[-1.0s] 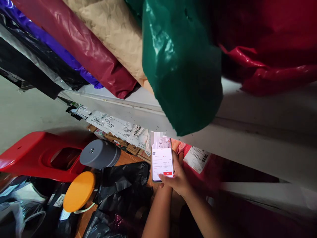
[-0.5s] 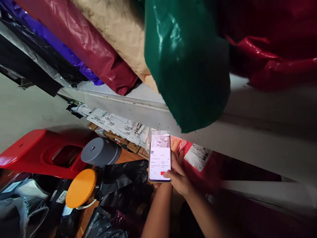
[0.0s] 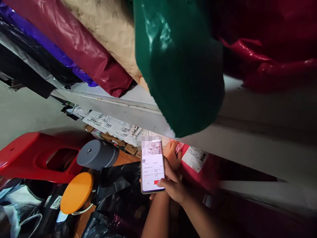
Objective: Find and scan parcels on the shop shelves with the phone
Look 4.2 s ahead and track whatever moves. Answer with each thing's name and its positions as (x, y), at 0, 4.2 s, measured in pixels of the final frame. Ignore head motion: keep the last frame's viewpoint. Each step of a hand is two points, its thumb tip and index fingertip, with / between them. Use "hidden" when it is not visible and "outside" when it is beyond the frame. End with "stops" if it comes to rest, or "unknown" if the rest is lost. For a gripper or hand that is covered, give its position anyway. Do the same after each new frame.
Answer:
smartphone: (153, 166) (145, 198)
left hand: (185, 150)/(183, 144) (192, 158)/(183, 145)
right hand: (158, 185)/(157, 153) (156, 231)/(147, 176)

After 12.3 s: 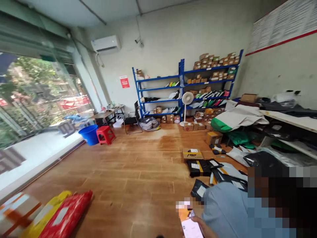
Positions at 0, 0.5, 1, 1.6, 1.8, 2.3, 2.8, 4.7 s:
smartphone: hidden hidden (150, 120) (168, 107) (171, 105) (175, 99) stops

